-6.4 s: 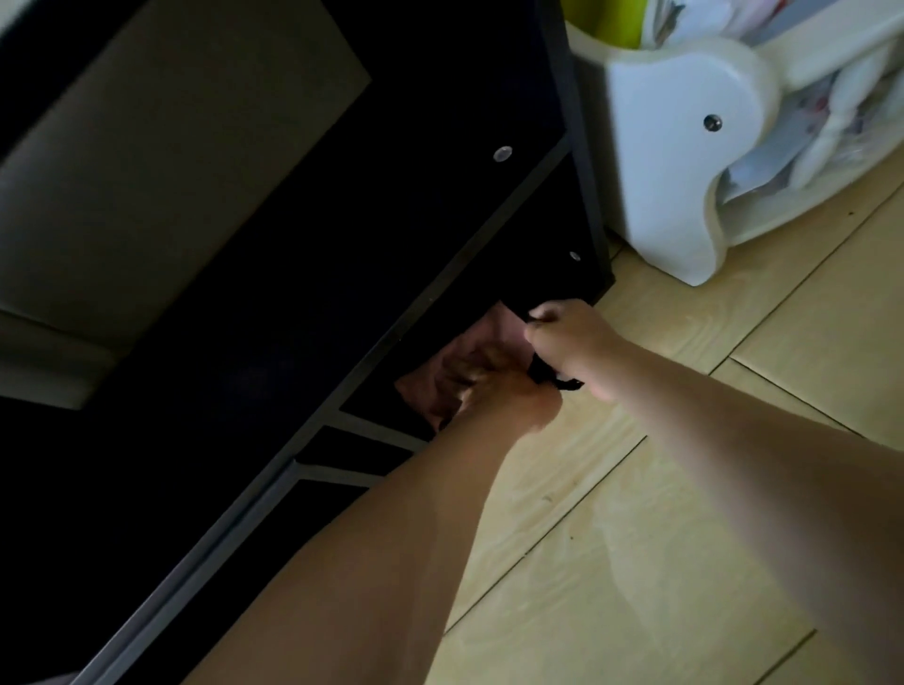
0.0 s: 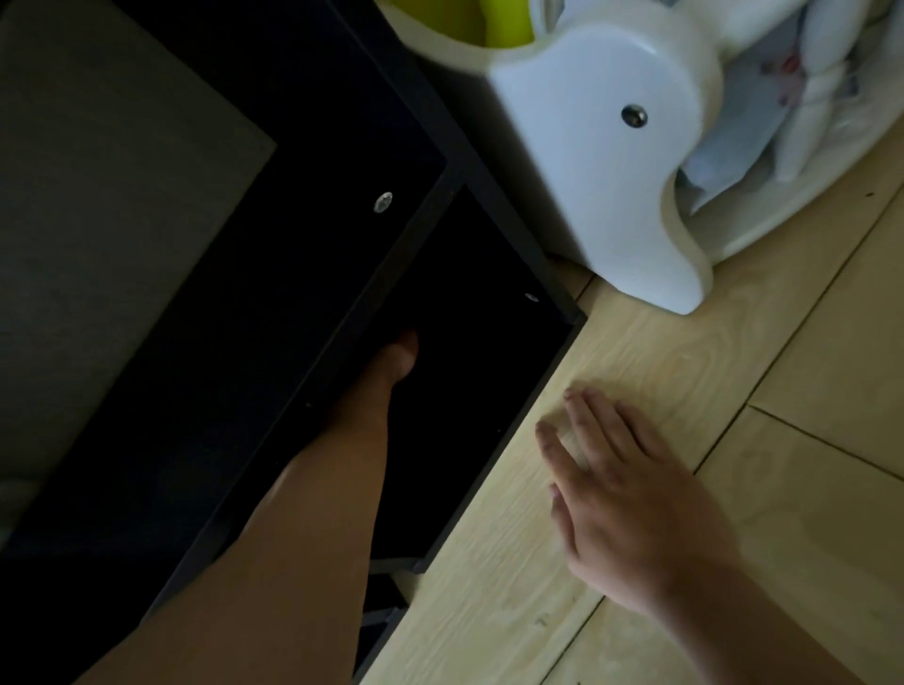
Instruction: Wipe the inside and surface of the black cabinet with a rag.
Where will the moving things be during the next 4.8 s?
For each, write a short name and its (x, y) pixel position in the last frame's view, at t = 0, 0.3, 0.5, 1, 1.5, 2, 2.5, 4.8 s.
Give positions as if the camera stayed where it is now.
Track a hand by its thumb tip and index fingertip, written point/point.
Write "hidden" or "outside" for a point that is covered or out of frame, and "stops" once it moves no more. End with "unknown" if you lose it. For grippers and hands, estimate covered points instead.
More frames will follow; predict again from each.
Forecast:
pink rag with black trim: hidden (421, 344) (423, 398) (447, 453) (473, 425) outside (305, 289) (277, 222)
right hand: (561, 492)/(562, 431) (562, 486)/(559, 428) (564, 486)/(560, 432) (530, 441)/(536, 449) (475, 423)/(454, 427) (170, 52)/outside (500, 188)/(460, 201) (542, 465)/(547, 397)

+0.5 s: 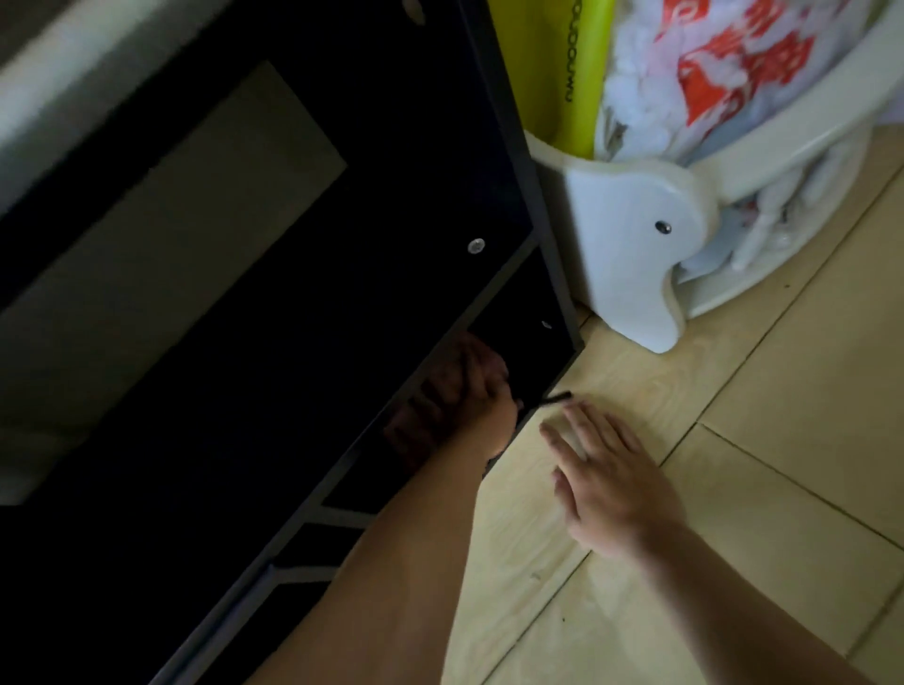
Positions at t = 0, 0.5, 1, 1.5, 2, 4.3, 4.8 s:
pink rag with black trim: (445, 395) (474, 440) (522, 415) (310, 248) (411, 300) (367, 240) (362, 283)
left hand: (501, 377)/(469, 348) (545, 478)/(525, 403) (525, 486)/(501, 389) (324, 291)/(326, 187) (509, 318)/(479, 259) (431, 216)/(405, 195) unknown
right hand: (559, 473)/(554, 433) (545, 435)/(550, 440) (529, 412)/(517, 413) (477, 190)/(420, 142) (580, 260)/(550, 262) (542, 457)/(546, 405) (540, 453)/(543, 393)

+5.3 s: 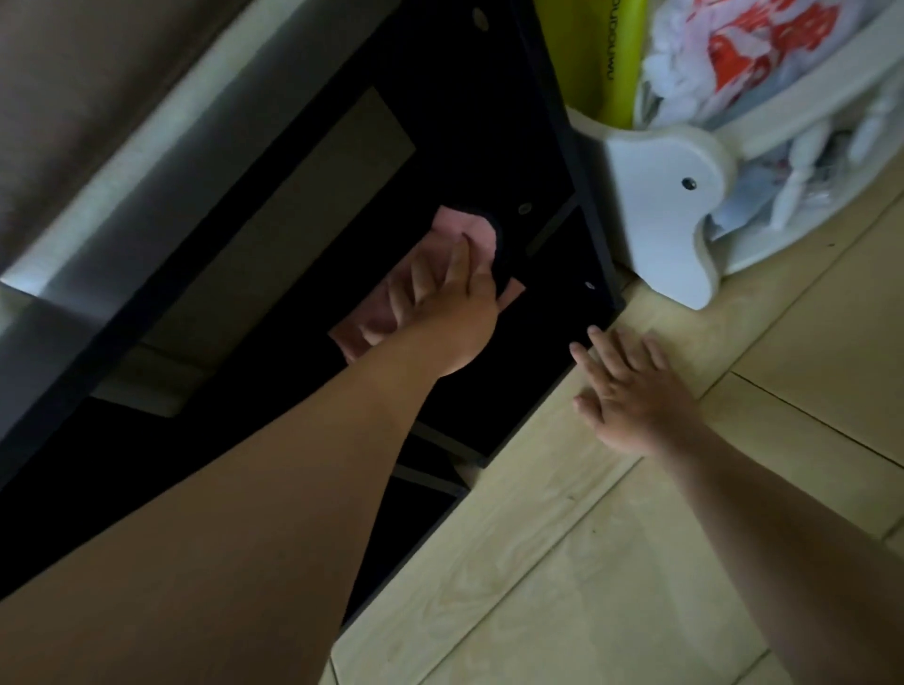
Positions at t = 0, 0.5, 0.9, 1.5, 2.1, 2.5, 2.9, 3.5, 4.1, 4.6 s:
pink rag with black trim: (424, 282) (373, 244) (372, 265) (372, 301) (363, 327) (305, 394) (294, 405) (276, 325) (266, 361) (260, 478)
left hand: (489, 257)/(460, 234) (418, 219)/(397, 214) unknown
right hand: (579, 391)/(580, 337) (588, 400)/(592, 354) (586, 404)/(591, 358) (545, 362)/(539, 323) (493, 401)/(493, 354) (509, 429)/(521, 410) (467, 432)/(421, 339) (491, 401)/(456, 333) (486, 421)/(417, 334) (376, 479)/(324, 386)

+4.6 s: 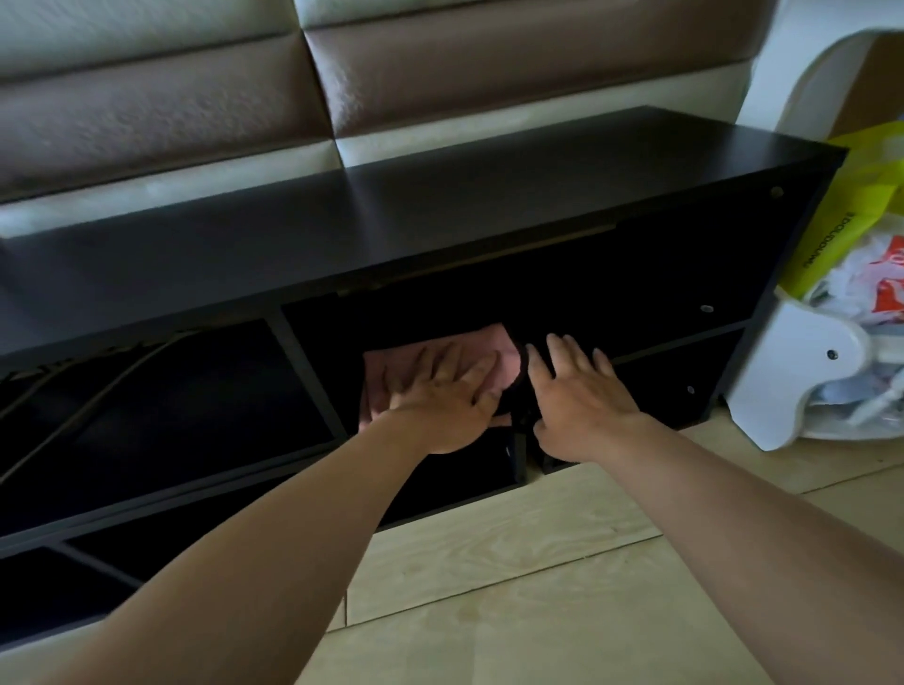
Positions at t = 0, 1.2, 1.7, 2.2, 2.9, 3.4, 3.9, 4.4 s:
pink rag with black trim: (438, 370) (410, 295) (431, 361) (465, 350) (565, 319) (517, 357) (518, 353) (501, 357)
left hand: (497, 390)/(486, 349) (444, 298)/(436, 277) (478, 363)/(465, 334) (440, 318)/(436, 320) (484, 344)/(481, 314) (499, 453)/(495, 347) (475, 377)/(492, 352) (483, 348)/(490, 336)
right hand: (532, 417)/(532, 337) (522, 399)/(519, 327) (513, 376)/(516, 325) (397, 396)/(412, 349) (514, 326)/(523, 298) (514, 393)/(498, 342) (502, 412)/(515, 355) (523, 377)/(526, 348)

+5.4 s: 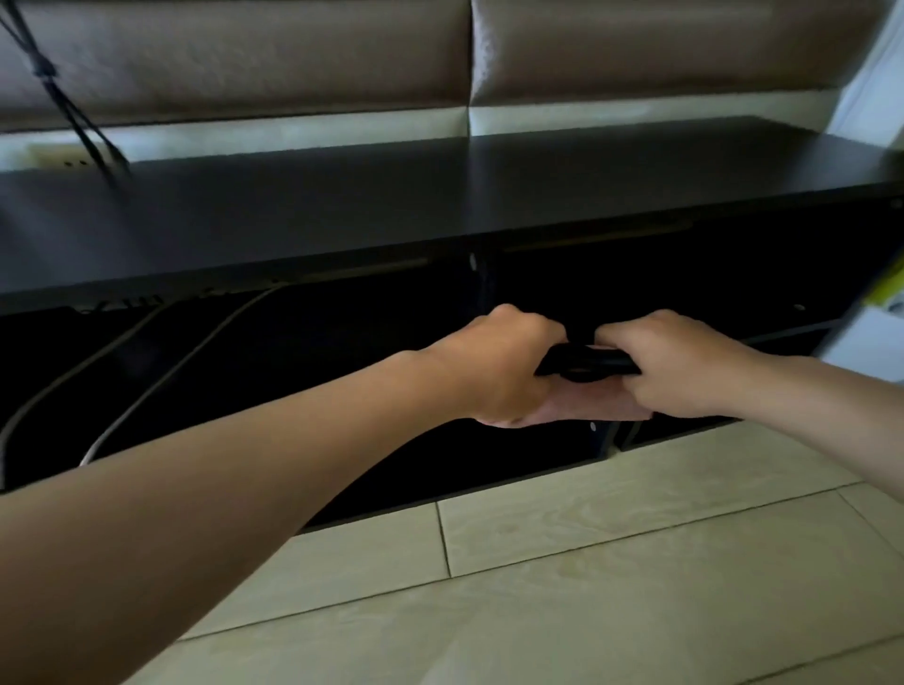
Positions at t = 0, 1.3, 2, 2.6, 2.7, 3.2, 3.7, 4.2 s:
pink rag with black trim: (579, 388) (375, 358) (351, 296) (308, 404) (295, 405) (277, 325) (272, 299) (248, 350)
bunch of white cables: (120, 388) (120, 388) (120, 388) (120, 388) outside outside outside outside
left hand: (549, 372)/(560, 363) (247, 364)/(246, 344) (253, 375)/(246, 337) (201, 377)/(198, 340) (175, 378)/(175, 341) (153, 362)/(118, 347) (143, 358)/(136, 345) (140, 380)/(136, 356)
right hand: (625, 379)/(591, 374) (340, 360)/(359, 322) (332, 283)/(353, 272) (266, 411)/(285, 361) (249, 413)/(269, 364) (231, 328)/(262, 302) (236, 301)/(263, 275) (201, 358)/(233, 325)

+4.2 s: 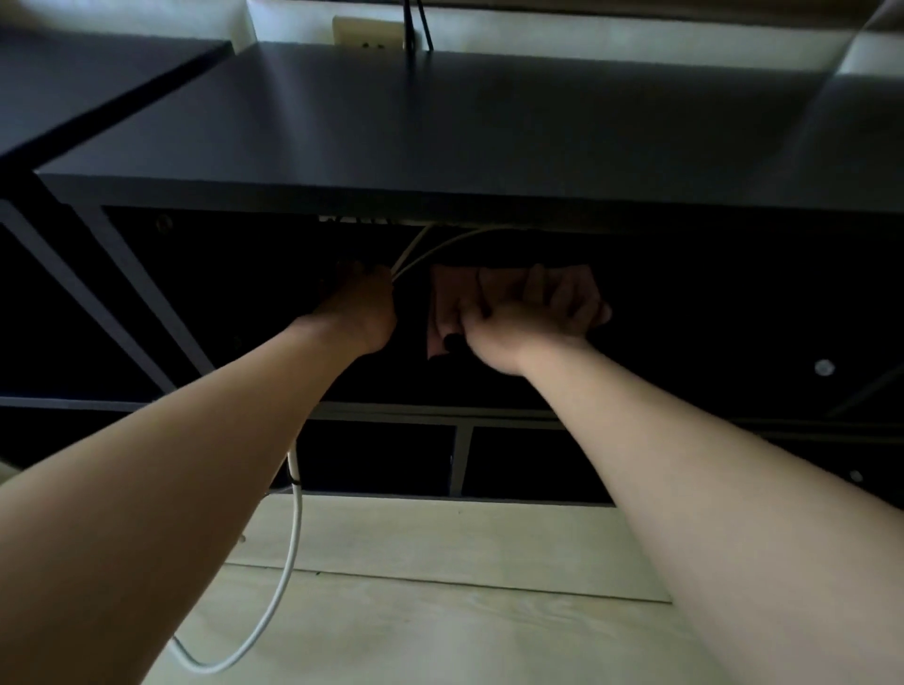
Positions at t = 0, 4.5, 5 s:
pink rag with black trim: (511, 301) (355, 366) (412, 361)
bunch of white cables: (292, 452) (271, 407) (277, 406)
left hand: (391, 308)/(379, 279) (306, 275)/(321, 261) (303, 285)/(314, 261)
right hand: (470, 301)/(491, 268) (289, 400)/(285, 374) (413, 340)/(421, 333)

